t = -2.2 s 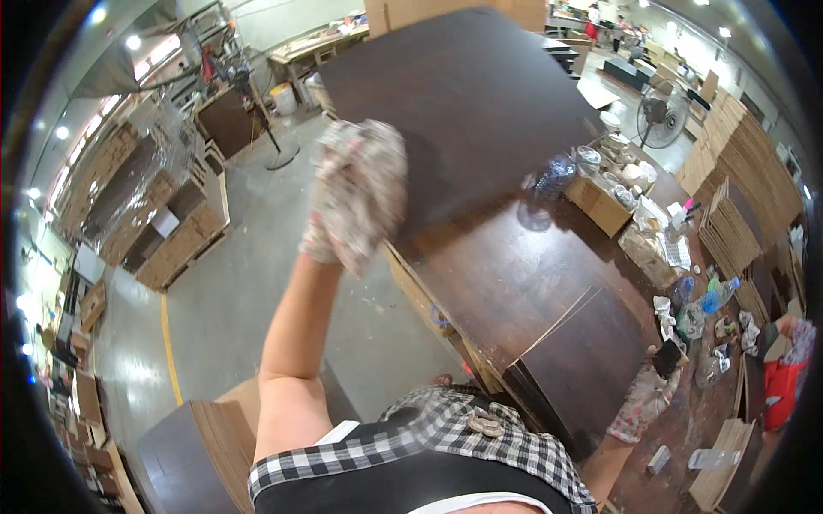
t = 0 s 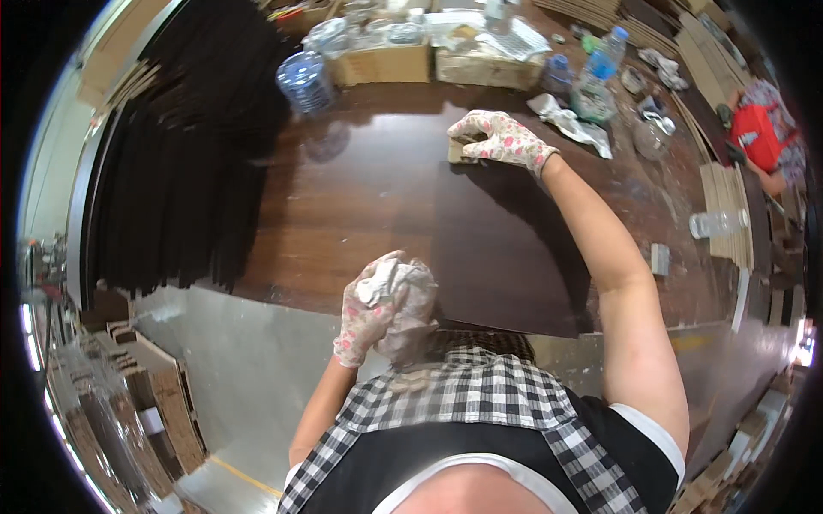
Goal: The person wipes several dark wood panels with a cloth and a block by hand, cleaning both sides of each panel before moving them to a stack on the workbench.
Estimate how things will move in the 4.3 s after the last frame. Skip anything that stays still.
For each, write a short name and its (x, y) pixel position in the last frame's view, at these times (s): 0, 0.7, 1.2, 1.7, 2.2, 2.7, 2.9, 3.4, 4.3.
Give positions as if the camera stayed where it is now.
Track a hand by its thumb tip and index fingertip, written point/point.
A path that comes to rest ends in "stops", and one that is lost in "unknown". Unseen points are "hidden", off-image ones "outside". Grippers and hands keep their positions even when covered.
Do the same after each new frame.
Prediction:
stained crumpled cloth: (406, 306) (425, 297) (421, 291) (442, 288) (382, 287) (386, 275) (437, 260) (564, 257) (381, 247)
small tan sanding block: (460, 150) (611, 203) (593, 290) (588, 353) (462, 309) (610, 335) (612, 328) (523, 347) (598, 287)
dark wood panel: (508, 244) (528, 252) (530, 256) (541, 268) stops
left hand: (406, 287)/(399, 259) (423, 266)/(417, 245) (416, 260)/(412, 241) (443, 253)/(445, 236) (365, 255)/(367, 241) (368, 248)/(365, 224) (432, 247)/(431, 209) (563, 235)/(571, 221) (397, 227)/(404, 217)
right hand: (472, 152)/(459, 135) (611, 201)/(612, 183) (596, 291)/(600, 269) (591, 355)/(602, 332) (456, 316)/(474, 291) (601, 331)/(624, 326) (608, 331)/(624, 323) (528, 358)/(531, 328) (613, 295)/(622, 275)

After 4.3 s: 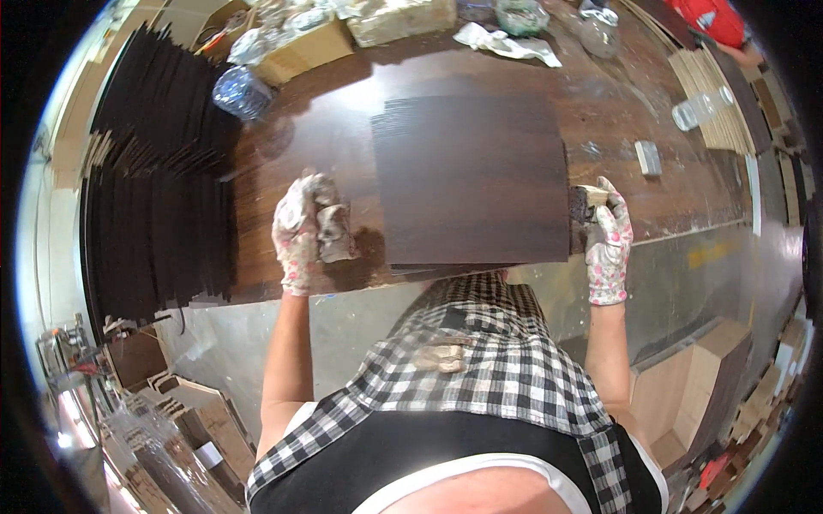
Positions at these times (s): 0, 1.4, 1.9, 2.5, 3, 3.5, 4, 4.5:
stained crumpled cloth: (329, 221) (353, 215) (481, 134) (312, 237) (394, 247) (389, 255) (381, 249) (390, 255)
small tan sanding block: (589, 200) (570, 147) (540, 88) (530, 86) (398, 107) (567, 89) (578, 210) (564, 250)
dark wood panel: (473, 180) (457, 194) (477, 191) (477, 191) (475, 184) (474, 187) (474, 182) (485, 183)
left hand: (338, 197)/(344, 185) (358, 191)/(348, 177) (483, 149)/(480, 113) (304, 219)/(296, 206) (403, 257)/(401, 216) (399, 248)/(396, 227) (387, 242)/(387, 225) (383, 238)/(381, 218)
right hand: (609, 204)/(612, 179) (575, 157)/(581, 128) (551, 88)/(549, 76) (536, 84)/(530, 68) (408, 106)/(399, 91) (564, 90)/(557, 75) (583, 220)/(588, 195) (552, 254)/(578, 227)

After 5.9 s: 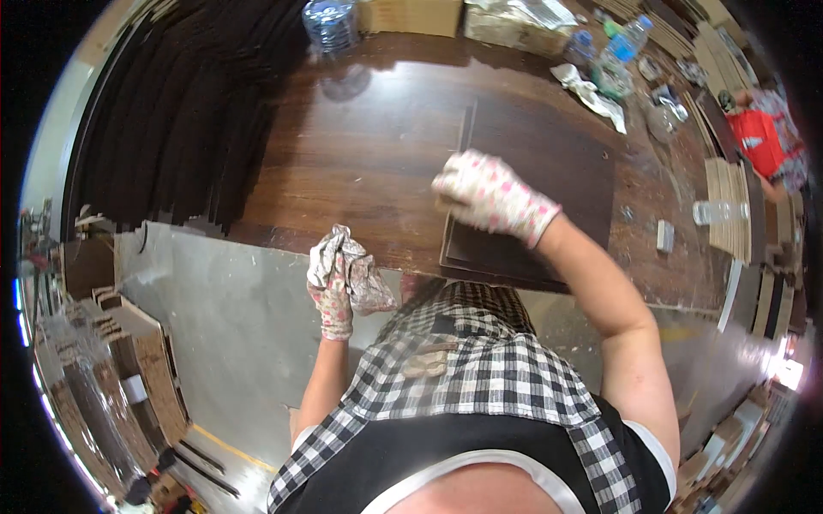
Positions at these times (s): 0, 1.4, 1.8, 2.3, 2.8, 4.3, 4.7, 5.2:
stained crumpled cloth: (358, 272) (440, 272) (381, 225) (332, 266) (63, 288) (277, 285) (299, 273) (404, 250)
small tan sanding block: (445, 199) (603, 231) (544, 204) (531, 189) (560, 117) (424, 100) (383, 242) (444, 112)
dark wood panel: (534, 186) (534, 186) (501, 200) (396, 220) (39, 183) hidden hidden hidden
left hand: (342, 253)/(339, 232) (441, 270)/(464, 255) (378, 195)/(378, 176) (336, 252)/(335, 218) (71, 259)/(58, 258) (254, 265)/(240, 249) (272, 246)/(261, 230) (405, 233)/(398, 201)
right hand: (447, 201)/(448, 190) (609, 237)/(618, 219) (544, 214)/(571, 191) (542, 196)/(556, 162) (585, 137)/(585, 113) (422, 110)/(422, 99) (394, 247)/(387, 233) (451, 115)/(442, 97)

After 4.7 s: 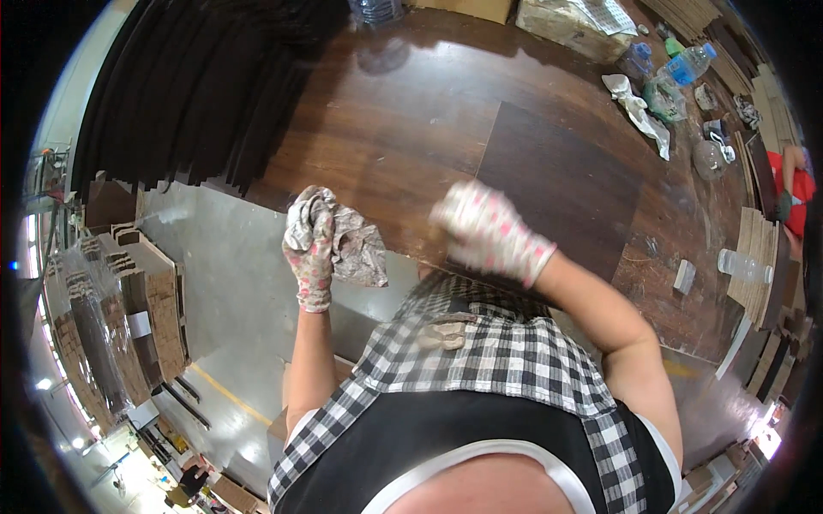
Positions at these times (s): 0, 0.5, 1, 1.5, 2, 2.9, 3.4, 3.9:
stained crumpled cloth: (350, 242) (460, 239) (471, 237) (458, 237) (465, 236) (443, 239) (583, 184) (476, 213)
small tan sanding block: (441, 226) (524, 108) (608, 134) (641, 180) (611, 316) (626, 308) (645, 286) (645, 244)
dark wood panel: (556, 199) (558, 218) (560, 215) (557, 213) (566, 218) (596, 226) stops
left hand: (327, 211)/(317, 192) (464, 222)/(463, 189) (475, 217)/(471, 191) (463, 208)/(457, 185) (466, 202)/(467, 184) (440, 205)/(437, 183) (605, 175)/(608, 149) (481, 197)/(485, 184)
right hand: (451, 234)/(447, 218) (532, 113)/(525, 92) (617, 145)/(613, 123) (641, 188)/(652, 170) (598, 328)/(625, 314) (622, 303)/(641, 300) (646, 293)/(662, 282) (644, 252)/(656, 237)

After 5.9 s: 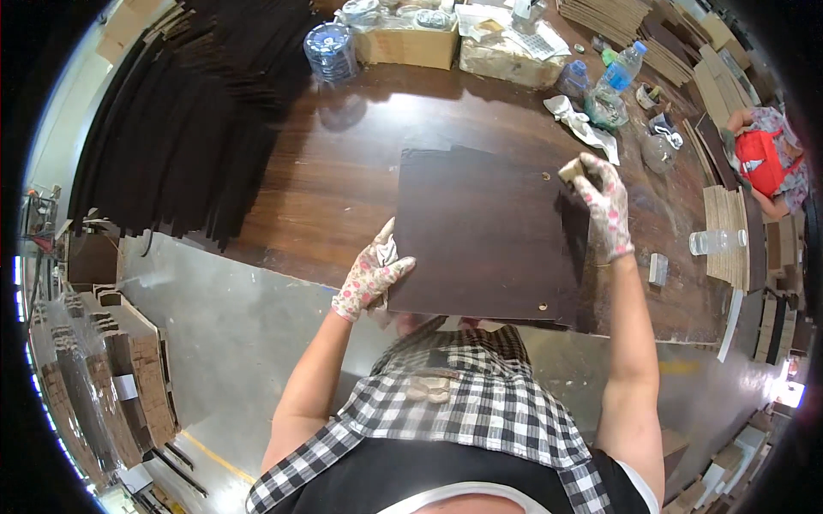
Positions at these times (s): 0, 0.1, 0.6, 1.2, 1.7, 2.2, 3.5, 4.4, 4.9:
stained crumpled cloth: (386, 257) (392, 256) (398, 256) (403, 260) (403, 258) (410, 275) (384, 305) (406, 252) (458, 213)
small tan sanding block: (572, 172) (561, 160) (409, 142) (579, 179) (577, 222) (580, 306) (450, 272) (560, 295) (590, 288)
dark wood panel: (482, 235) (485, 231) (473, 227) (518, 223) (519, 238) (516, 252) (521, 229) stops
left hand: (413, 258)/(402, 218) (417, 267)/(401, 224) (421, 268)/(395, 218) (423, 266)/(407, 215) (423, 257)/(408, 210) (421, 247)/(411, 209) (370, 281)/(361, 262) (389, 211)/(385, 185) (455, 197)/(464, 155)
right hand: (578, 181)/(583, 160) (567, 165)/(569, 145) (420, 147)/(415, 129) (583, 187)/(587, 173) (578, 232)/(589, 214) (570, 307)/(595, 294) (452, 275)/(445, 261) (559, 304)/(569, 281) (589, 297)/(604, 276)

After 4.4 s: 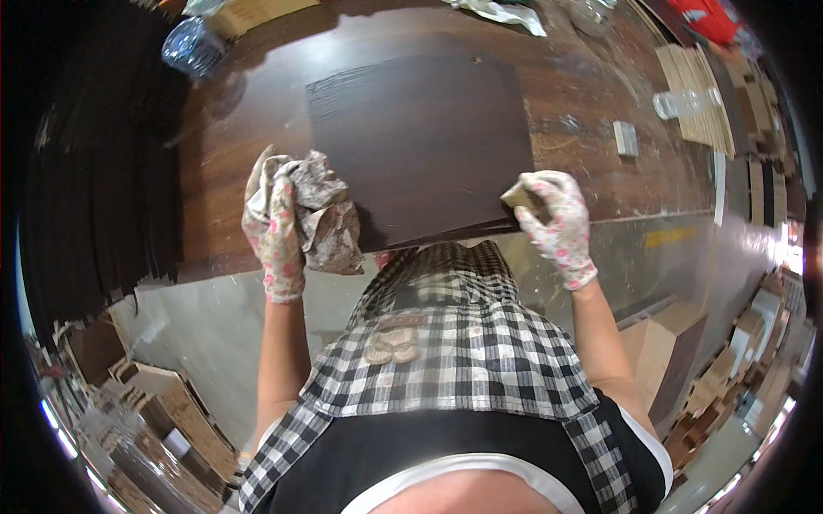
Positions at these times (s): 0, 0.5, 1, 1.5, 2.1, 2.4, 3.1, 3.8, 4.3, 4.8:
stained crumpled cloth: (321, 212) (373, 145) (351, 214) (321, 250) (295, 326) (286, 290) (355, 261) (234, 109) (207, 178) (192, 277)
small tan sanding block: (521, 198) (555, 181) (545, 169) (476, 146) (332, 114) (397, 113) (504, 67) (462, 123) (445, 116) (446, 111)
dark wood panel: (418, 152) (418, 152) (418, 152) (334, 215) (247, 251) (221, 229) (291, 196) (348, 176) (340, 178) (345, 184)
left hand: (283, 178)/(273, 152) (364, 129)/(354, 81) (325, 199)/(319, 172) (328, 261)/(335, 231) (285, 306)/(292, 309) (289, 284)/(282, 285) (371, 282)/(357, 233) (235, 108)/(224, 82) (198, 181)/(182, 163) (187, 277)/(161, 268)
right hand: (524, 208)/(527, 178) (557, 192)/(568, 163) (550, 178)/(561, 151) (477, 154)/(483, 117) (339, 116)/(332, 85) (402, 114)/(400, 84) (512, 74)/(515, 45) (467, 128)/(472, 103) (451, 121)/(453, 94) (455, 112)/(454, 90)

